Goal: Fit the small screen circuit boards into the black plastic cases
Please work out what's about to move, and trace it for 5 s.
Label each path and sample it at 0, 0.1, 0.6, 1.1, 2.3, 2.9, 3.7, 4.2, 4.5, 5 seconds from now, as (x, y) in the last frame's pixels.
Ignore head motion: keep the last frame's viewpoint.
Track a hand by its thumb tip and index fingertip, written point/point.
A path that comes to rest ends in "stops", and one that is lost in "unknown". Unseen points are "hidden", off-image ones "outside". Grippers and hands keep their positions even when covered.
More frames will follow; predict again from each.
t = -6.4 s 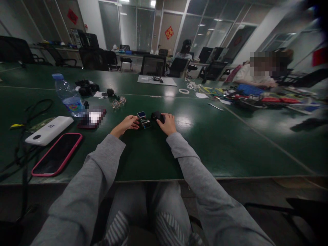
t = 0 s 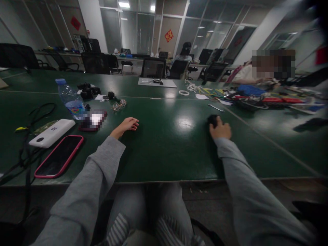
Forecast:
black plastic case: hidden (182, 118) (143, 121) (148, 118) (150, 118) (148, 117) stops
left hand: (137, 120)/(138, 122) (139, 119)/(140, 121) (143, 119)/(137, 115) (145, 122)/(137, 105) (146, 115)/(146, 120) (149, 124)/(147, 120) stops

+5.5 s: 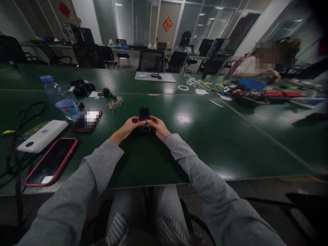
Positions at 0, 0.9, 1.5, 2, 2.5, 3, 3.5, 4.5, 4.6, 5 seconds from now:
small green circuit board with screen: (146, 127) hidden hidden hidden hidden hidden hidden (145, 118) (145, 117) (146, 112)
black plastic case: (144, 115) (147, 110) (148, 110) (148, 110) (148, 111) (147, 111) (152, 112) (143, 110) (142, 109) (152, 112)
left hand: (145, 122)/(142, 119) (148, 116)/(146, 114) (148, 117)/(146, 113) (149, 117)/(147, 114) (148, 117)/(146, 115) (147, 117)/(146, 115) (148, 118)/(145, 113) (144, 115)/(144, 112) (144, 114)/(144, 112) (146, 115)/(145, 110)
right hand: (148, 121)/(149, 117) (150, 116)/(152, 111) (150, 116)/(152, 112) (150, 117)/(152, 112) (149, 118)/(151, 113) (148, 118)/(150, 113) (151, 118)/(157, 107) (150, 117)/(152, 112) (146, 120)/(148, 114) (148, 119)/(155, 110)

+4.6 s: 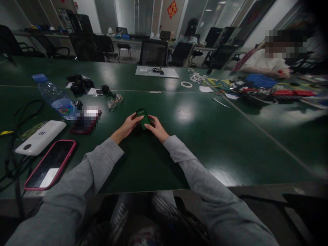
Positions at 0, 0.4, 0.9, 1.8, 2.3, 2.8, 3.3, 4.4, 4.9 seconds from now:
black plastic case: (141, 111) (152, 114) (145, 117) (155, 111) (154, 116) (157, 117) stops
left hand: (143, 117)/(144, 113) (145, 118)/(144, 111) (144, 118)/(143, 112) (132, 110)/(145, 113) (133, 109)/(148, 114) (136, 110)/(150, 117) (138, 110)/(149, 117) (137, 115)/(134, 115) (133, 115)/(137, 112)
right hand: (146, 123)/(148, 116) (147, 122)/(155, 111) (141, 124)/(148, 110) (153, 118)/(156, 106) (153, 121)/(154, 112) (138, 127)/(145, 111) (144, 126)/(146, 111) (143, 127)/(144, 117) (146, 131)/(146, 116)

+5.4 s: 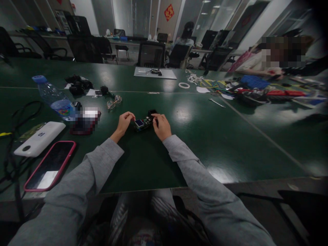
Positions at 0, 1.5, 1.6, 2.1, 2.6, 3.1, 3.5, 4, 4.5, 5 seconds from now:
black plastic case: (152, 115) (152, 115) (152, 115) (154, 115) (153, 116) (153, 116) (152, 117) (152, 120) (151, 124) (152, 123)
left hand: (132, 117)/(134, 118) (136, 116)/(142, 114) (135, 115)/(141, 114) (133, 113)/(135, 115) (139, 117)/(137, 114) (141, 121)/(142, 113) stops
right hand: (154, 120)/(151, 115) (138, 135)/(142, 119) (137, 134)/(141, 119) (152, 121)/(155, 112) (150, 121)/(155, 112) (150, 119)/(156, 111) (151, 122)/(153, 113) (150, 128)/(152, 116) (150, 134)/(151, 118) (149, 133)/(151, 120)

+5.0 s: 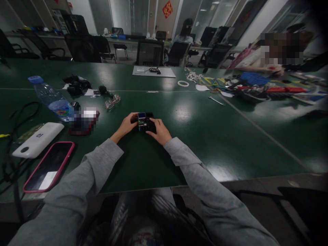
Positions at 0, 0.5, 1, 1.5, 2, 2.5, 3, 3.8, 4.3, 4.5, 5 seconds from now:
black plastic case: (150, 122) (150, 123) (151, 123) (155, 120) (157, 119) (160, 116) (159, 116) (155, 119) stops
right hand: (147, 132)/(149, 119) (147, 131)/(149, 119) (148, 131)/(149, 119) (159, 121)/(160, 115) (156, 123)/(160, 114) (165, 117)/(164, 116) (163, 123)/(161, 113) (158, 119)/(161, 118) (152, 123)/(157, 117) (154, 124)/(157, 117) (157, 121)/(159, 115)

